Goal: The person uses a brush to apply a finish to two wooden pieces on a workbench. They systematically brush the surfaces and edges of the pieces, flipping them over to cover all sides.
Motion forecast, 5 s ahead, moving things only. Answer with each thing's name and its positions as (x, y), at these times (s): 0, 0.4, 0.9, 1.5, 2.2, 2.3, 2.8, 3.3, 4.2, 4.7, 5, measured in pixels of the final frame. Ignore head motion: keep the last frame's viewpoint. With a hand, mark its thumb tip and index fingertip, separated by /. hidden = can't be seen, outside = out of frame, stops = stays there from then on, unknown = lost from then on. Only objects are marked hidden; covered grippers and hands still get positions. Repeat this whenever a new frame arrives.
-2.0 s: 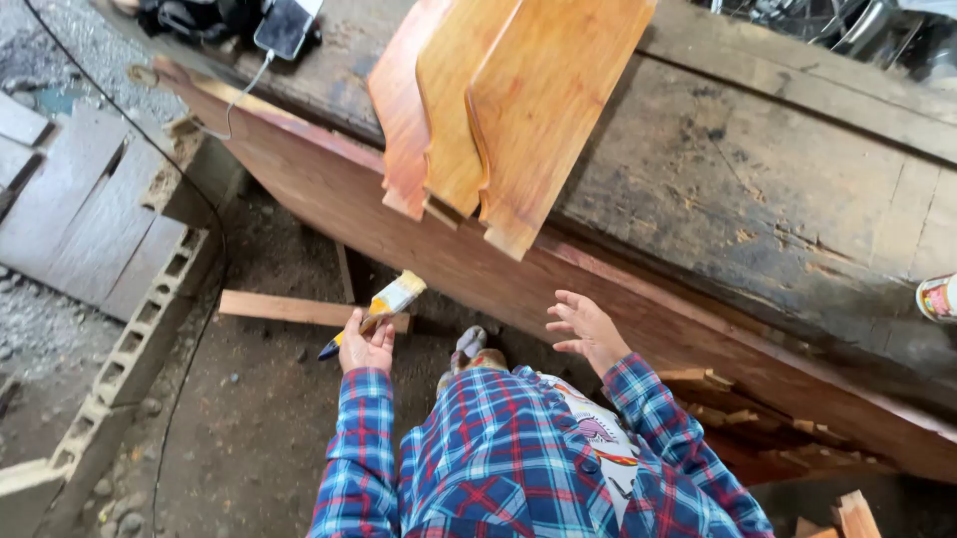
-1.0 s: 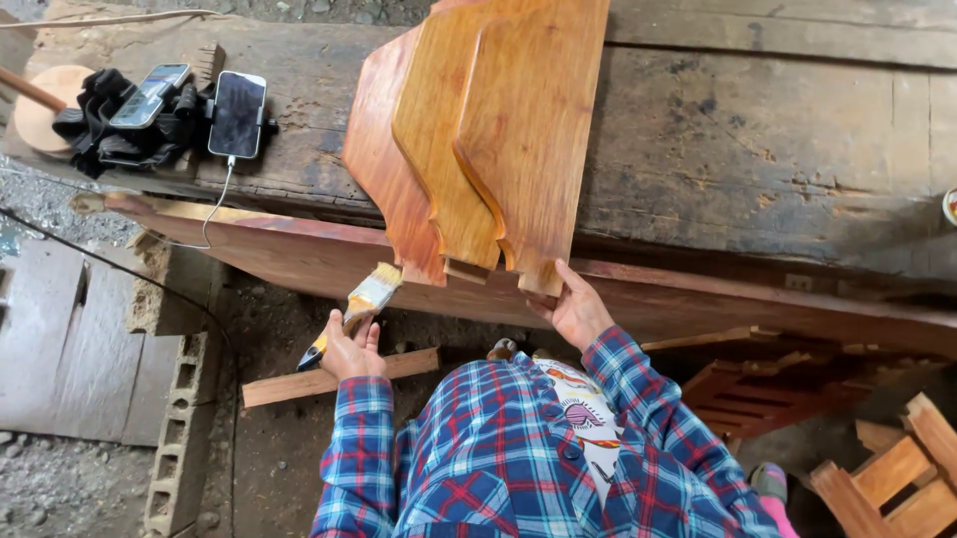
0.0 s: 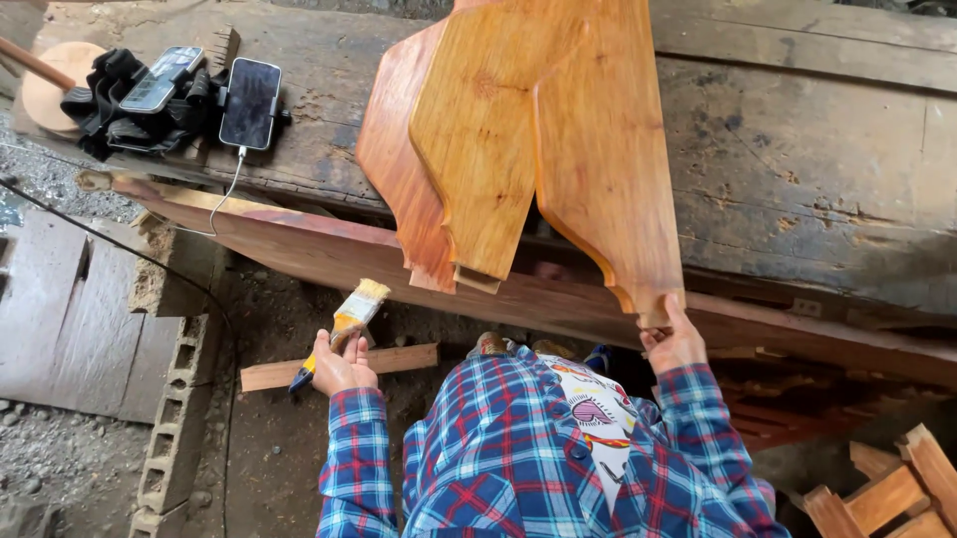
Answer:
paintbrush with yellow and blue handle: (342, 327) (369, 325) (409, 333) (399, 405) (350, 422) (356, 392) (353, 385) (324, 461) (358, 236) (470, 190) (514, 201)
narrow orange-brown wooden panel with scalloped edge: (609, 152) (645, 178) (689, 199) (701, 197) stops
left hand: (323, 331)/(327, 342) (353, 327)/(355, 340) (395, 337)/(394, 351) (383, 408)/(388, 419) (331, 434)/(334, 432) (339, 401)/(343, 398) (334, 394)/(338, 394) (301, 479)/(307, 477) (340, 247)/(341, 244) (452, 191)/(452, 199) (495, 199)/(494, 207)
right hand: (670, 292)/(665, 305) (755, 308)/(750, 319) (849, 320)/(866, 330) (661, 213)/(697, 169) (607, 142)/(637, 97) (622, 186)/(648, 144) (704, 238)/(753, 213) (614, 74)/(642, 43) (676, 308)/(711, 263) (786, 410)/(796, 412) (808, 346)/(778, 342)

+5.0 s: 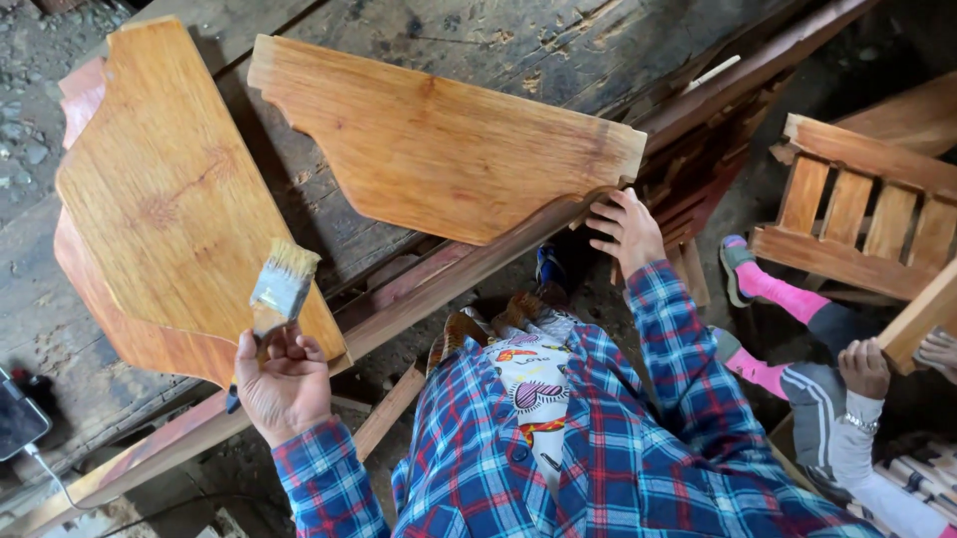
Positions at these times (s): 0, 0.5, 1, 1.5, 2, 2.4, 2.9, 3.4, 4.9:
paintbrush with yellow and blue handle: (269, 318) (342, 289) (373, 301) (378, 308) (365, 336) (370, 394) (367, 332) (454, 210) (530, 119)
narrow orange-brown wooden panel with scalloped edge: (444, 140) (448, 140) (458, 126) (458, 120) stops
left hand: (246, 338)/(257, 340) (327, 307)/(338, 310) (359, 316)/(369, 318) (366, 323)/(368, 324) (353, 351)/(355, 348) (358, 412)/(359, 406) (353, 339)/(350, 326) (439, 207)/(440, 201) (536, 107)/(528, 110)
right hand: (627, 187)/(611, 193) (623, 167)/(625, 174) (639, 104)/(638, 119) (651, 91)/(673, 60) (409, 176)/(392, 113) (288, 135)/(257, 69) (442, 247)/(415, 198) (694, 267)/(696, 268) (654, 174)/(658, 153)

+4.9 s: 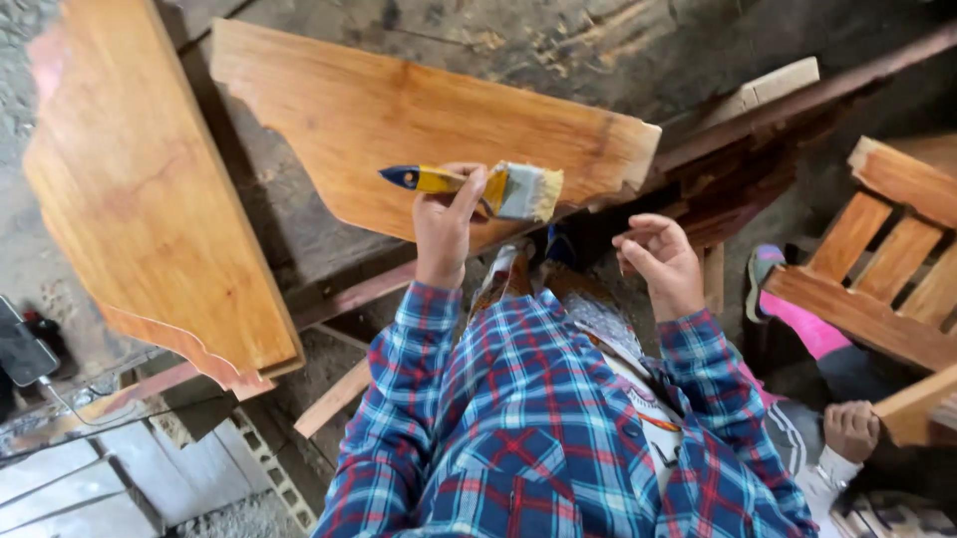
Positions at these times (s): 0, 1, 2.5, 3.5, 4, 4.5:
paintbrush with yellow and blue handle: (478, 185) (450, 242) (464, 275) (353, 131) (583, 178) (227, 54)
left hand: (484, 174)/(479, 172) (484, 247)/(480, 228) (483, 280)/(483, 262) (368, 120)/(368, 113) (597, 191)/(608, 173) (228, 37)/(244, 35)
right hand: (624, 245)/(634, 220) (582, 246)/(582, 235) (576, 241)/(575, 231) (631, 259)/(632, 250) (623, 250)/(625, 241) (616, 238)/(615, 234)

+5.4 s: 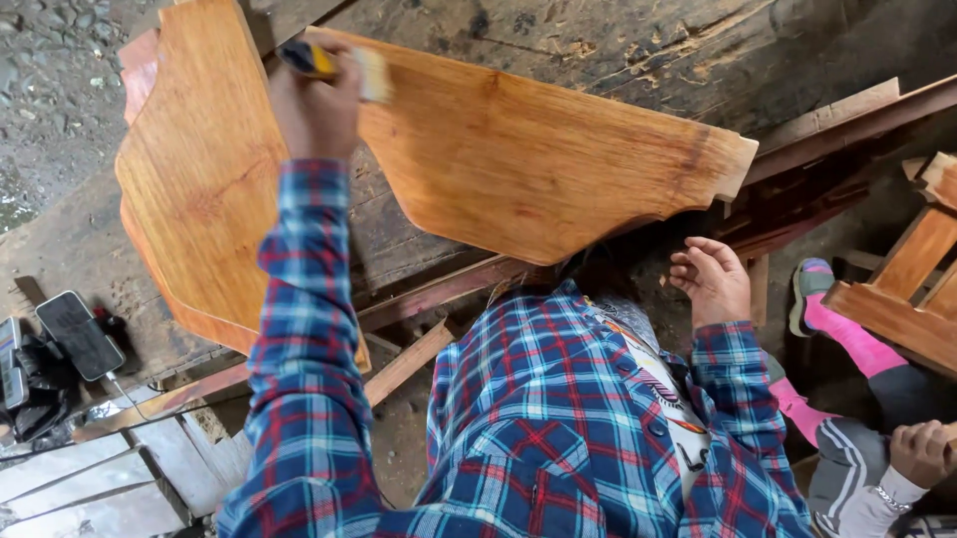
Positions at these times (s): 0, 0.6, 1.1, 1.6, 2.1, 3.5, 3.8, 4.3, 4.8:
paintbrush with yellow and blue handle: (332, 66) (584, 217) (461, 208) (375, 200) (545, 288) (562, 164) (717, 183) (358, 120) (332, 114)
left hand: (340, 54)/(348, 54) (618, 226)/(622, 211) (473, 212)/(481, 211) (384, 196)/(389, 188) (569, 294)/(571, 277) (572, 172)/(584, 147) (744, 188)/(748, 181) (360, 116)/(361, 102) (344, 102)/(343, 88)
right hand: (692, 249)/(690, 243) (682, 254)/(683, 246) (673, 262)/(673, 255) (674, 262)/(673, 257) (673, 255)/(672, 248) (767, 256)/(765, 250) (774, 248)/(772, 242) (755, 266)/(753, 262) (698, 236)/(724, 206)

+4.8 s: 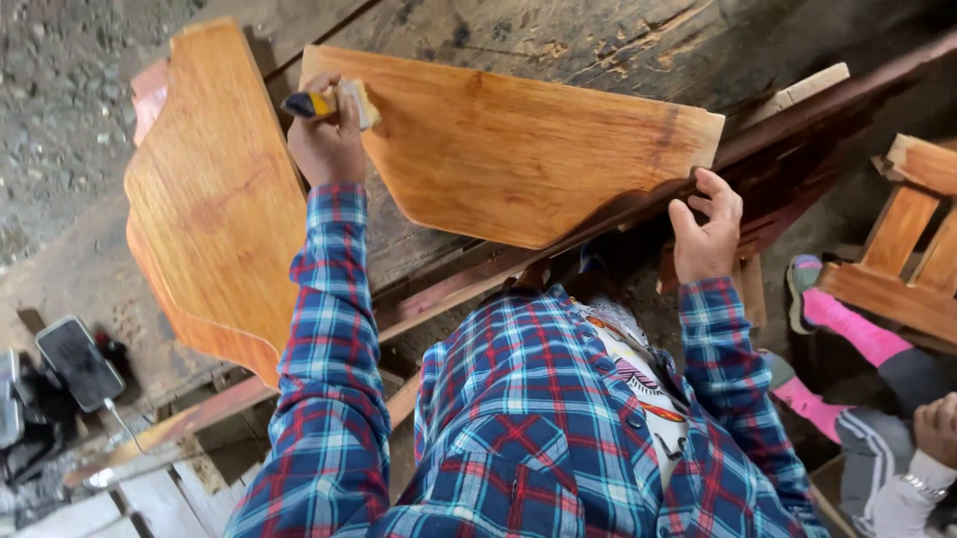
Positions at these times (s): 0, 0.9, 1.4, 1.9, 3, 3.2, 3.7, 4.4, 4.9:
paintbrush with yellow and blue handle: (329, 105) (309, 143) (326, 123) (357, 85) (549, 133) (634, 196) (377, 6) (380, 90) (534, 246)
narrow orange-brown wooden panel with scalloped edge: (505, 149) (490, 149) (487, 152) (496, 164) (523, 185) (520, 174) (520, 181) (520, 180) (523, 172)
left hand: (340, 93)/(339, 80) (307, 122)/(303, 113) (323, 98)/(321, 94) (362, 64)/(361, 53) (565, 146)/(579, 125) (651, 211)/(661, 204) outside (397, 83)/(397, 72) (546, 256)/(557, 241)
right hand: (680, 204)/(701, 172) (709, 133)/(716, 144) (710, 162)/(707, 173) (697, 239)/(690, 247) (699, 239)/(693, 250) (703, 244)/(695, 255) (702, 239)/(694, 245) stops

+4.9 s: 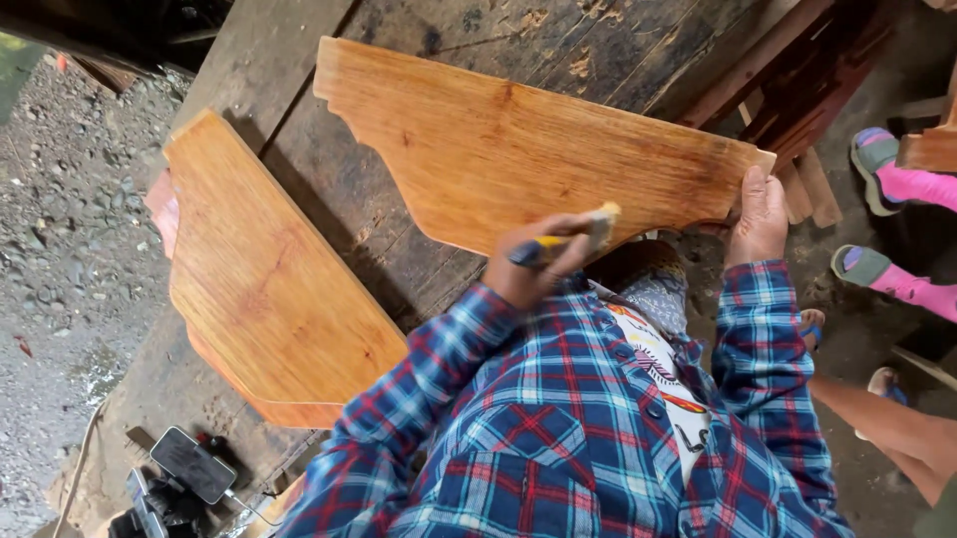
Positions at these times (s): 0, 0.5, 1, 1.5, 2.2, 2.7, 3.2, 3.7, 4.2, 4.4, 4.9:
paintbrush with yellow and blue handle: (568, 239) (435, 228) (400, 244) (486, 218) (525, 132) (493, 108) (527, 103) (459, 105) (620, 202) (450, 199) (528, 275)
left hand: (585, 246)/(592, 225) (456, 220)/(455, 203) (430, 234)/(426, 214) (511, 210)/(508, 187) (554, 127)/(556, 110) (526, 96)/(526, 82) (553, 98)/(551, 82) (481, 95)/(484, 81) (642, 205)/(648, 190) (482, 195)/(475, 172) (554, 274)/(550, 250)
right hand: (760, 167)/(740, 176) (769, 170)/(735, 166) (764, 167)/(747, 161) (765, 166)/(742, 164) (765, 180)/(726, 182) (762, 183)/(725, 182) (767, 183)/(721, 187) (771, 182)/(726, 180) stops

